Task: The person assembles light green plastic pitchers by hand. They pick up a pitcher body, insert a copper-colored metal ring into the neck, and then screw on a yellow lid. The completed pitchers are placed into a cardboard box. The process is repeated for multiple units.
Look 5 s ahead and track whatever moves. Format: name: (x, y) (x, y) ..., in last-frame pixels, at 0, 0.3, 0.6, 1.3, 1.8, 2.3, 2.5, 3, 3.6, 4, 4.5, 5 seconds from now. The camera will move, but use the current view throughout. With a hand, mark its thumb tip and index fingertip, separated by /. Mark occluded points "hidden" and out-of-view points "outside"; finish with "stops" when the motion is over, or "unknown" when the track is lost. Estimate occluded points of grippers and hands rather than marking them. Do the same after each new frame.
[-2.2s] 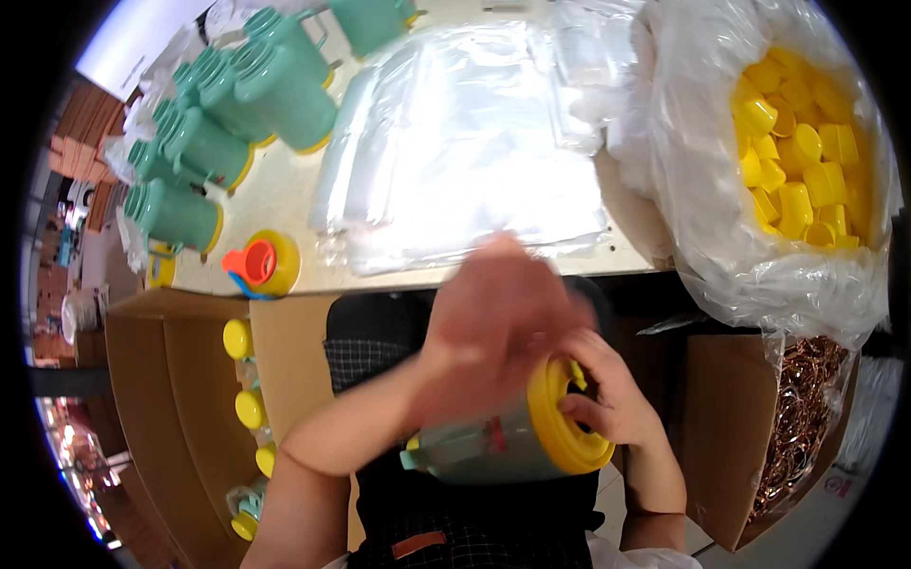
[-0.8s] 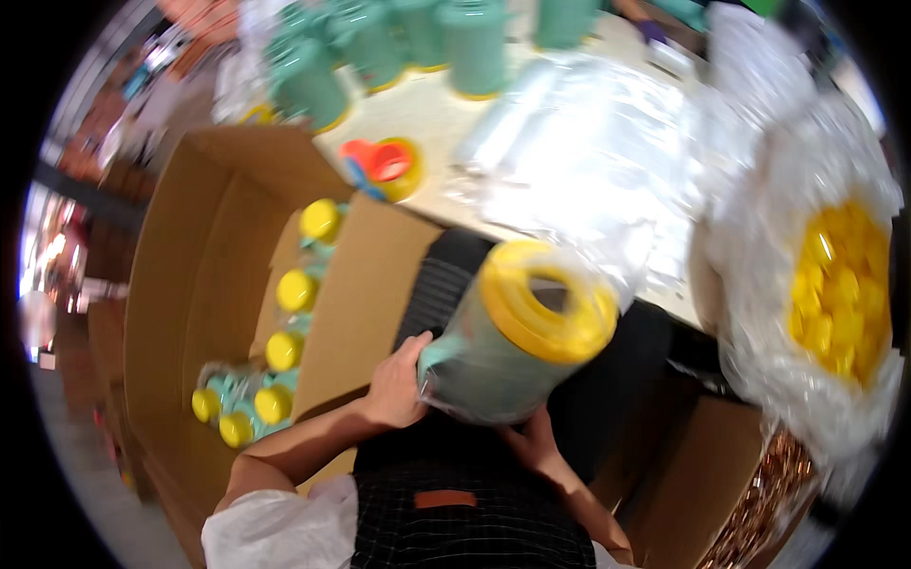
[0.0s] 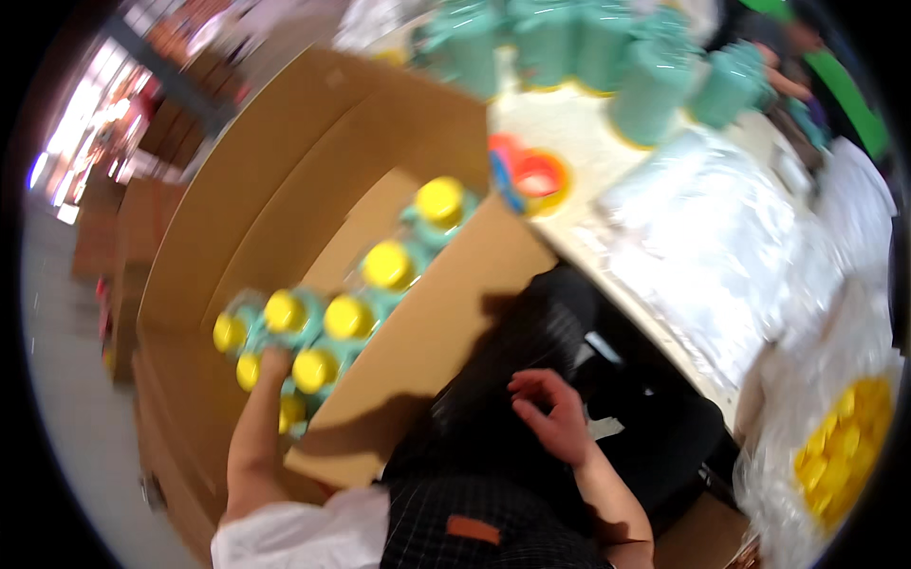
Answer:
green pitcher with yellow lid: (292, 319) (317, 312) stops
green plastic pitcher: (652, 92) (652, 92) (649, 90) (563, 419) (575, 419) (571, 419) (573, 421) (588, 444) (586, 452) (586, 460) (578, 463) (664, 472)
copper metal ring: hidden hidden hidden hidden hidden hidden outside (657, 403) (637, 434) (627, 452) (607, 465) (709, 482)
left hand: (297, 347)/(293, 341) (359, 199)/(349, 161) (683, 62)/(673, 33) (654, 379)/(650, 357) (674, 406)/(671, 372) (657, 389)/(656, 367) (657, 391)/(661, 364) (667, 393)/(680, 347) (622, 411)/(634, 387) (607, 446)/(636, 398) (624, 417)/(640, 414) (605, 355)/(607, 344)
right hand: (520, 406)/(521, 379) (570, 375)/(575, 356) (560, 374)/(566, 356) outside outside outside outside (695, 400)/(693, 390) (668, 446)/(661, 421) (641, 469)/(667, 434) (652, 433)/(650, 413) (678, 503)/(747, 462)

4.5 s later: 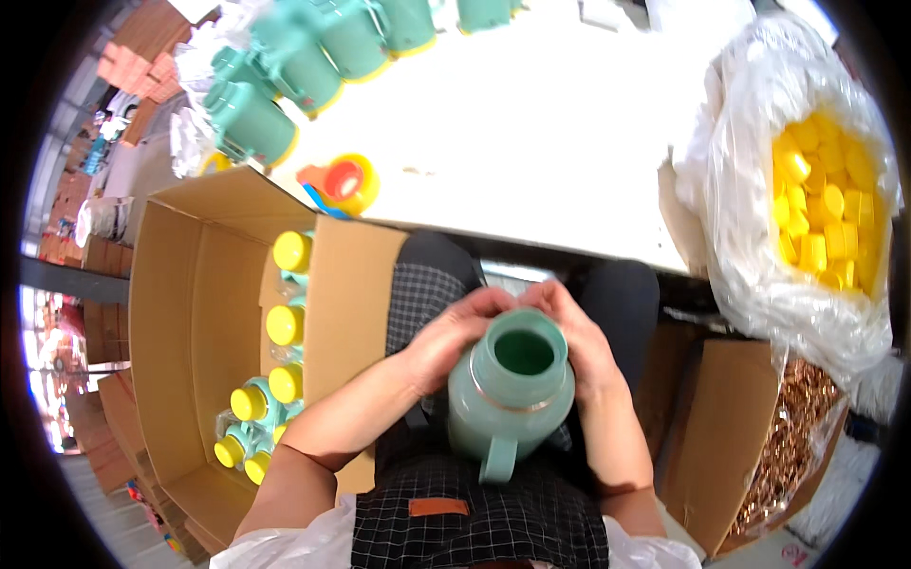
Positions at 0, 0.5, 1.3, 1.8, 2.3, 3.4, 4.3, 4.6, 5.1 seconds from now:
green plastic pitcher: (511, 391) (586, 356) (518, 336) (516, 250) (583, 344) (575, 343) (219, 338) (265, 361) (263, 364)
copper metal ring: (520, 378) (614, 336) (564, 336) (548, 335) hidden hidden hidden hidden hidden
yellow plastic lid: hidden hidden (774, 192) (550, 368) hidden (490, 386) (267, 381) (249, 356) (253, 367)
clear plastic bag: hidden hidden hidden hidden (611, 148) (650, 232) (200, 333) (264, 363) hidden
left hand: (500, 326)/(518, 314) (463, 284)/(469, 274) (485, 351)/(486, 331) (476, 290)/(475, 260) (575, 450)/(602, 417) (576, 240)/(571, 247) (243, 392)/(250, 381) (283, 382)/(288, 388) (211, 154)/(192, 141)
right hand: (541, 324)/(530, 306) (594, 377)/(654, 286) (757, 195)/(775, 188) (567, 403)/(634, 322) (626, 357)/(628, 289) (685, 280)/(686, 280) (307, 445)/(261, 392) (406, 408)/(391, 377) (468, 332)/(468, 314)

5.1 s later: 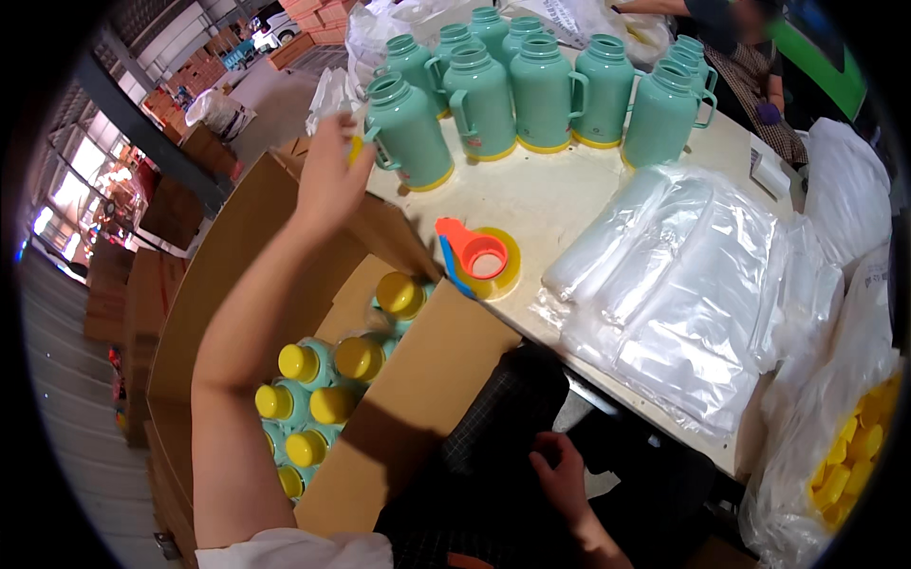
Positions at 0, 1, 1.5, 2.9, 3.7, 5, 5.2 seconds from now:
green plastic pitcher: (410, 135) (399, 156) (448, 150) (582, 377) (584, 516) (554, 504) (561, 502)
left hand: (355, 155)/(339, 128) (411, 114)/(350, 97) (451, 127)/(389, 122) (561, 317)/(560, 300) (550, 439)/(572, 398) (610, 481)/(630, 438) (616, 483)/(641, 435)
right hand: (529, 457)/(536, 440) (524, 444)/(527, 432) (541, 455)/(543, 443) (635, 441)/(632, 426) (636, 523)/(672, 462) unknown

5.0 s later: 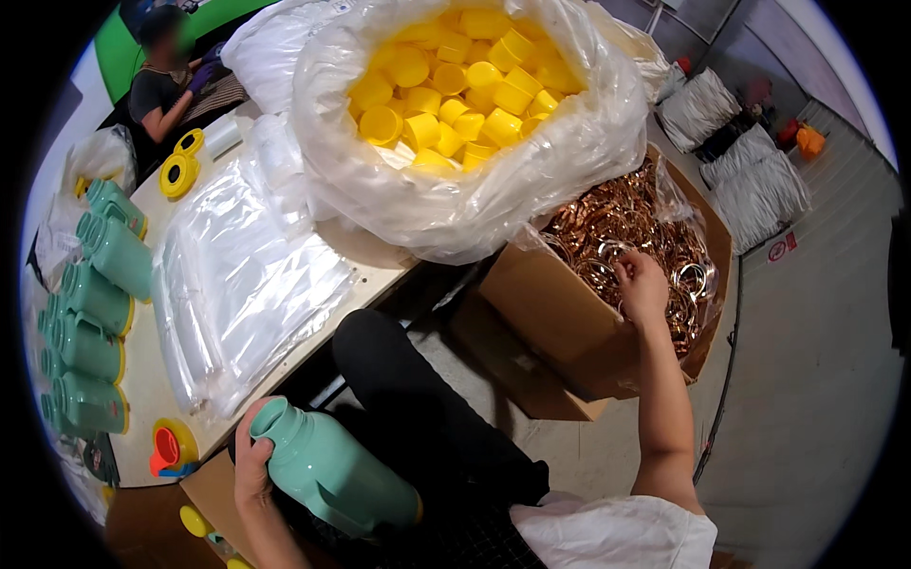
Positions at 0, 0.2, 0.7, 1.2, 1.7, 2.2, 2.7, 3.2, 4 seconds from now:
green plastic pitcher: (335, 472) (325, 469) (321, 478) (321, 484) (335, 493) (310, 423) (361, 436) (346, 453) (369, 422)
copper metal ring: (615, 262) (575, 214) (286, 440) (300, 468) (324, 488) (312, 407) (439, 482) (388, 477) hidden
yellow plastic lid: hidden hidden hidden hidden hidden hidden (421, 155) (420, 263) hidden
left hand: (263, 443)/(273, 399) (263, 439)/(267, 391) (274, 459)/(255, 423) (301, 487)/(263, 449) (282, 470)/(284, 445) (275, 467)/(290, 453) (324, 464)/(284, 432) (340, 488)/(321, 468) (334, 467)/(314, 422)
right hand: (621, 261)/(625, 258) (595, 231)/(592, 220) (287, 399)/(284, 410) (312, 466)/(287, 421) (294, 446)/(274, 439) (329, 448)/(306, 360) (420, 177)/(419, 151) (445, 263)/(437, 232) (378, 353)/(348, 340)

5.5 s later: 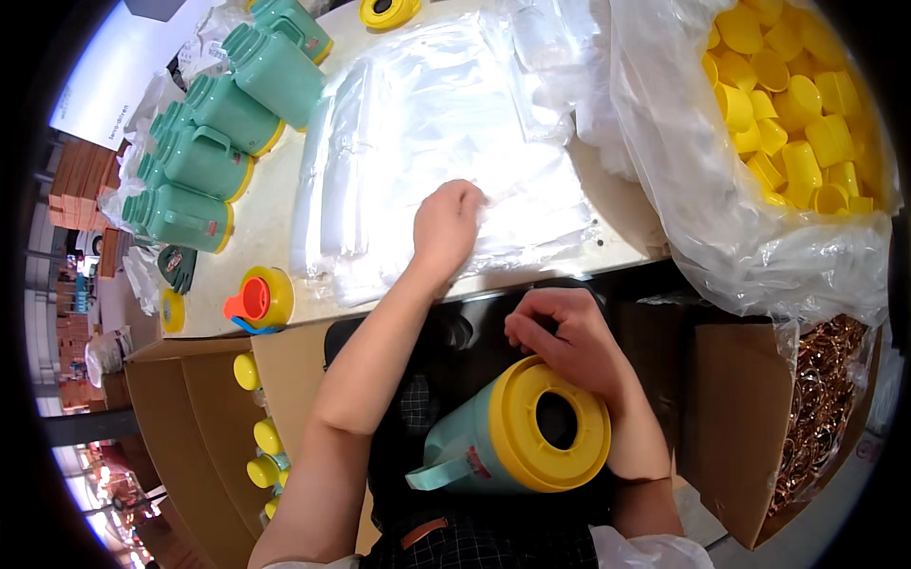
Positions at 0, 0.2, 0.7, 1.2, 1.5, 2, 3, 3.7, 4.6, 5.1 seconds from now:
green plastic pitcher: (512, 431) (512, 431) (512, 431) (371, 399) (207, 429) (247, 432) stops
green plastic pitcher: (186, 218) (186, 218) (186, 218) (186, 218) (186, 218) (186, 218) (327, 339) (407, 385) (464, 396) (486, 414)
copper metal ring: hidden hidden hidden hidden hidden hidden hidden hidden (540, 347) (425, 392)
yellow plastic lid: hidden hidden (419, 487) (281, 464) (242, 452) (239, 437) stops
clear plastic bag: (491, 185) (489, 193) (542, 261) (366, 377) (195, 421) (260, 423) hidden hidden hidden hidden
left hand: (471, 190)/(472, 198) (490, 237)/(502, 253) (444, 333)/(437, 326) (378, 472)/(350, 454) (251, 473)/(255, 465) (256, 442)/(242, 440) (192, 359)/(191, 368) (389, 366)/(406, 318) (369, 376)/(398, 323) (401, 398)/(404, 367)
right hand: (514, 321)/(519, 322) (534, 282)/(535, 278) (641, 286)/(642, 284) (444, 483)/(433, 437) (282, 535)/(224, 496) (423, 440)/(408, 407) (401, 470)/(397, 326) (801, 422)/(801, 422) (567, 314)/(554, 297) (451, 362)/(434, 360)

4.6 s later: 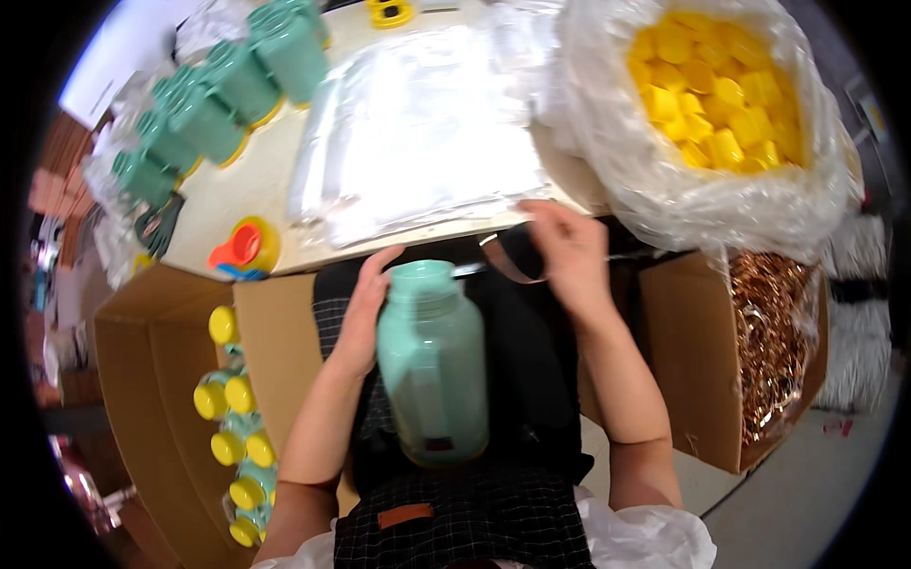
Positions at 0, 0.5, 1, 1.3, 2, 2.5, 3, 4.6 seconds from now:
green plastic pitcher: (431, 364) (454, 374) (450, 378) (452, 379) (450, 371) (430, 322) (415, 333) hidden
copper metal ring: (514, 256) (418, 303) (422, 335) (421, 329) (433, 328) (465, 364) hidden hidden
yellow plastic lid: hidden hidden hidden hidden hidden (692, 94) (674, 103) hidden
left hand: (376, 276)/(395, 247) (396, 309)/(397, 286) (394, 333)/(374, 333) (390, 333)/(384, 305) (396, 288)/(405, 275) (417, 360)/(423, 329) (397, 346)/(396, 318) unknown
right hand: (534, 224)/(522, 219) (442, 269)/(426, 275) (449, 334)/(464, 334) (459, 314)/(444, 295) (447, 278)/(429, 251) (541, 316)/(555, 274) (659, 109)/(691, 100) (445, 322)/(446, 317)

